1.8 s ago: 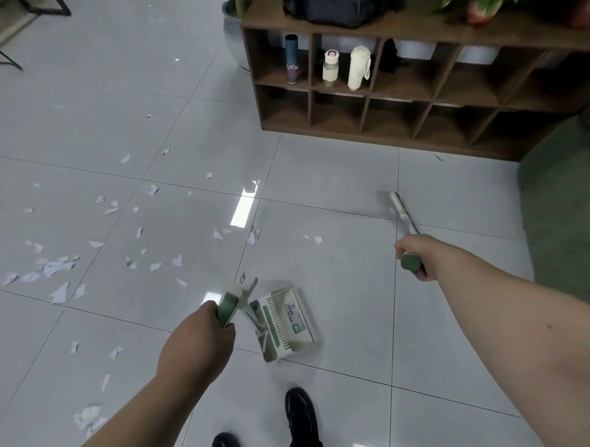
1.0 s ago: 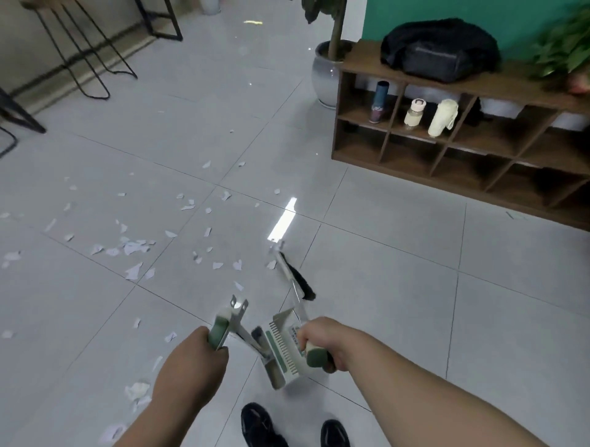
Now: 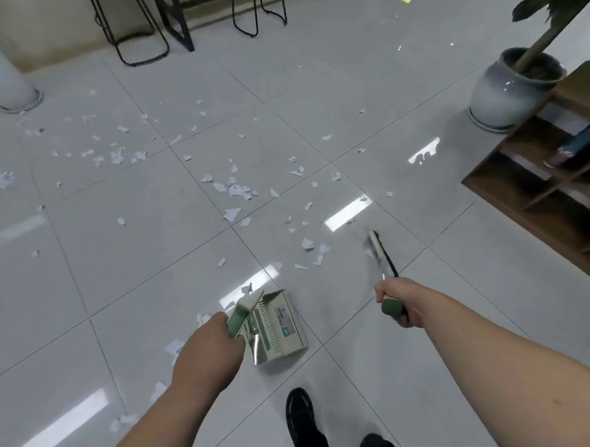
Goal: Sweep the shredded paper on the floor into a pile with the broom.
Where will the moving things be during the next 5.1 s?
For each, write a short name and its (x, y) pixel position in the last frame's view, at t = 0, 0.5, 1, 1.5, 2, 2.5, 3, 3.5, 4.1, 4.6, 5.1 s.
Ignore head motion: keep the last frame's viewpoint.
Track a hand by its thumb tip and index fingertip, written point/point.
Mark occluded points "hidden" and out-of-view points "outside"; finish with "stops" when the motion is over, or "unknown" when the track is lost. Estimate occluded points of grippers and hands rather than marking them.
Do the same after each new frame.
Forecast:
white broom with green-tipped handle: (383, 263) (256, 293) (319, 286) (526, 323) outside outside outside outside (519, 149) (492, 115) (413, 106)
white and green long-handled dustpan: (272, 326) (250, 367) (273, 347) (407, 326) outside outside outside outside (496, 184) (469, 155) (451, 150)
left hand: (229, 333)/(226, 338) (201, 353)/(195, 363) (240, 330)/(237, 336) (379, 296)/(376, 302) outside outside outside (570, 185)/(571, 188) (465, 177)/(466, 179) (437, 159)/(440, 159) (430, 161)/(433, 163)
right hand: (382, 304)/(383, 296) (287, 340)/(284, 332) (354, 335)/(343, 320) (552, 375)/(548, 367) outside outside outside outside (553, 174)/(542, 172) (498, 142)/(496, 138) (421, 128)/(417, 125)

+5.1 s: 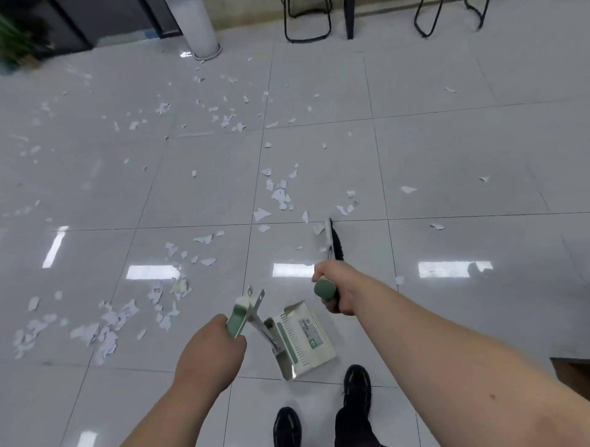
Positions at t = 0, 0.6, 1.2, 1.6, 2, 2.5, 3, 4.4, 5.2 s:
white broom with green-tipped handle: (332, 249) (366, 248) (390, 289) (206, 261) (98, 249) (129, 231) (300, 184) (269, 121) (240, 115)
white and green long-handled dustpan: (295, 341) (297, 320) (279, 320) (167, 329) (73, 332) (84, 299) (207, 235) (252, 165) (212, 165)
shredded white paper scraps: (280, 196) (280, 196) (280, 196) (280, 196) (25, 289) (228, 172) stops
left hand: (232, 336)/(227, 341) (242, 314)/(238, 320) (217, 305)/(213, 311) (112, 320)/(105, 326) (41, 337)/(32, 343) (61, 296)/(52, 302) (180, 220)/(175, 223) (212, 165)/(207, 167) (195, 158)/(191, 162)
right hand: (316, 283)/(317, 275) (379, 293)/(379, 286) (359, 326)/(363, 319) (183, 299)/(185, 291) (103, 264)/(107, 259) (143, 252)/(148, 250) (299, 219)/(304, 215) (267, 149)/(270, 145) (258, 139)/(260, 135)

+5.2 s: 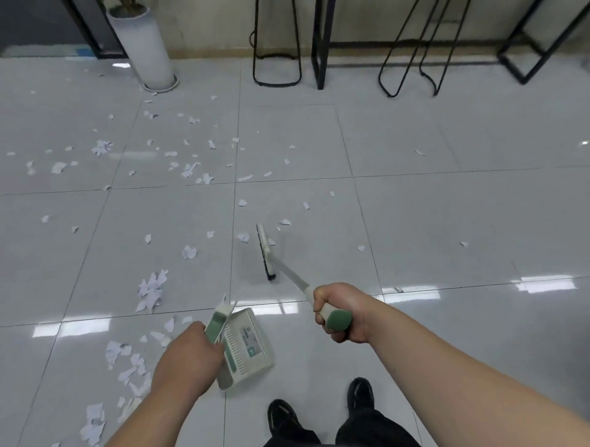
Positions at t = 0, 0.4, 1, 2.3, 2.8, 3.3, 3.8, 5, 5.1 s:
white broom with green-tipped handle: (284, 269) (448, 273) (445, 221) (417, 162) (417, 166) (441, 157) (563, 167) (400, 181) (390, 181)
white and green long-handled dustpan: (242, 347) (345, 305) (419, 297) (392, 216) (364, 198) (394, 198) (475, 216) (405, 235) (389, 235)
left hand: (214, 337)/(209, 346) (304, 297)/(303, 300) (361, 279)/(360, 282) (357, 196)/(354, 197) (347, 185)/(343, 186) (365, 185)/(363, 186) (442, 195)/(442, 195) (368, 233)/(367, 239) (353, 234)/(352, 240)
right hand: (319, 312)/(319, 304) (450, 324)/(448, 317) (445, 260)/(445, 255) (411, 199)/(409, 196) (383, 182)/(381, 181) (420, 184)/(421, 182) (548, 206)/(547, 201) (435, 192)/(429, 192) (433, 193)/(423, 193)

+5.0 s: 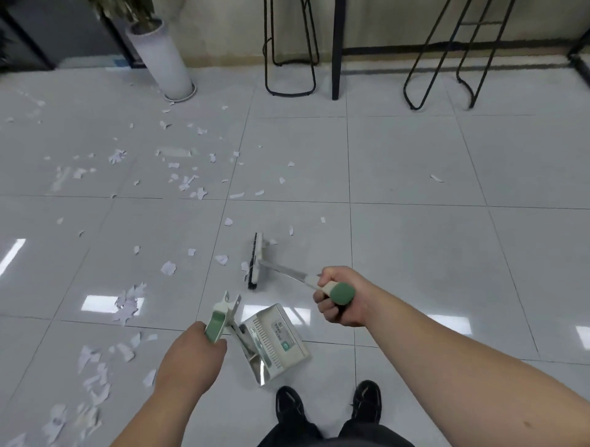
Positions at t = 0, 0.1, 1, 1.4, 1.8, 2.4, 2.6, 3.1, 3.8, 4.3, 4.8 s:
white broom with green-tipped handle: (281, 270) (271, 267) (271, 189) (173, 163) (174, 162) (196, 200) (136, 231) (39, 252) (288, 128) (439, 95) (447, 109)
white and green long-handled dustpan: (269, 343) (250, 339) (209, 262) (192, 246) (191, 241) (165, 276) (128, 310) (57, 354) (222, 184) (359, 129) (378, 129)
shredded white paper scraps: (128, 304) (128, 304) (128, 304) (128, 304) (128, 304) (128, 304) (128, 304) outside (127, 281) stops
left hand: (215, 338)/(209, 347) (200, 336)/(193, 345) (158, 280)/(153, 286) (148, 278)/(142, 282) (141, 272)/(137, 278) (104, 313)/(100, 321) (65, 346)/(59, 358) (15, 375)/(8, 386) (193, 186)/(190, 188) (326, 122)/(324, 121) (335, 115)/(332, 116)
right hand: (320, 290)/(320, 286) (317, 292)/(314, 285) (255, 224)/(255, 219) (169, 189)/(170, 181) (204, 181)/(203, 176) (177, 238)/(176, 231) (123, 269)/(121, 259) (70, 257)/(74, 250) (289, 158)/(291, 153) (420, 128)/(421, 123) (429, 136)/(432, 134)

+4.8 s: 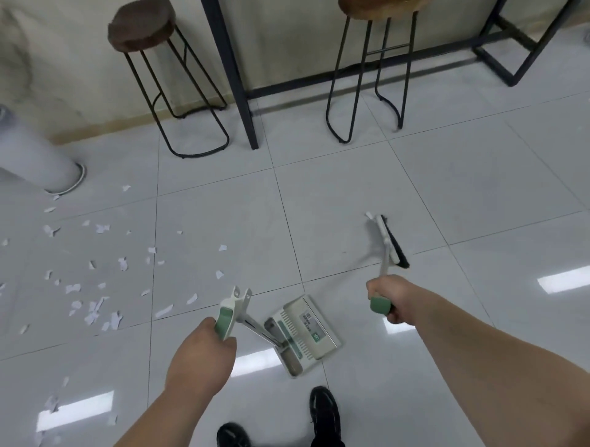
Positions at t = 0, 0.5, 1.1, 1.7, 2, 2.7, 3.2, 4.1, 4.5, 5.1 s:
white broom with green-tipped handle: (387, 251) (186, 298) (106, 303) outside outside outside outside outside outside outside
white and green long-handled dustpan: (298, 336) (169, 368) (0, 418) outside outside outside outside outside outside outside
shredded white paper scraps: (94, 313) (94, 313) (94, 313) (94, 313) (94, 313) (94, 313) outside outside stops
left hand: (222, 338)/(217, 345) (96, 390)/(86, 401) outside outside outside outside outside outside outside outside
right hand: (375, 299)/(377, 294) (220, 347)/(221, 334) (103, 351)/(102, 343) outside outside outside outside outside outside outside

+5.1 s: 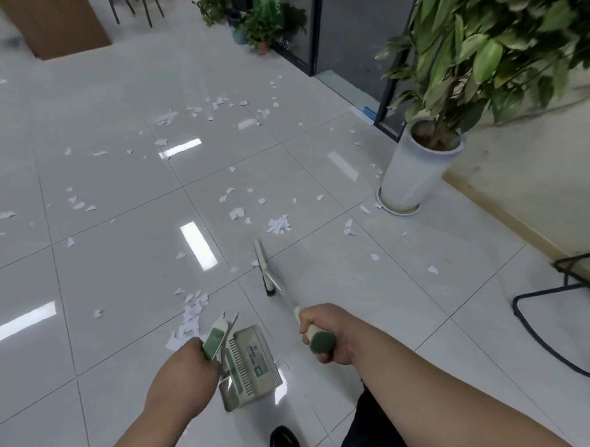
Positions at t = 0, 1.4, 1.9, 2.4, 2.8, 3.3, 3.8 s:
white broom with green-tipped handle: (274, 281) (406, 186) (418, 167) (388, 147) (349, 128) (337, 123) (279, 99)
white and green long-handled dustpan: (247, 367) (404, 248) (384, 219) (353, 171) (311, 154) (291, 136) (285, 130)
shredded white paper scraps: (190, 318) (190, 318) (190, 318) (190, 318) (190, 318) (190, 318) (259, 98)
left hand: (207, 358)/(204, 366) (361, 249)/(363, 251) (343, 220)/(346, 219) (306, 174)/(307, 173) (287, 149)/(287, 150) (263, 141)/(263, 140) (255, 128)/(255, 127)
right hand: (303, 336)/(300, 329) (400, 217)/(402, 210) (434, 199)/(433, 195) (389, 175)/(389, 172) (370, 148)/(370, 146) (335, 147)/(336, 145) (301, 113)/(302, 111)

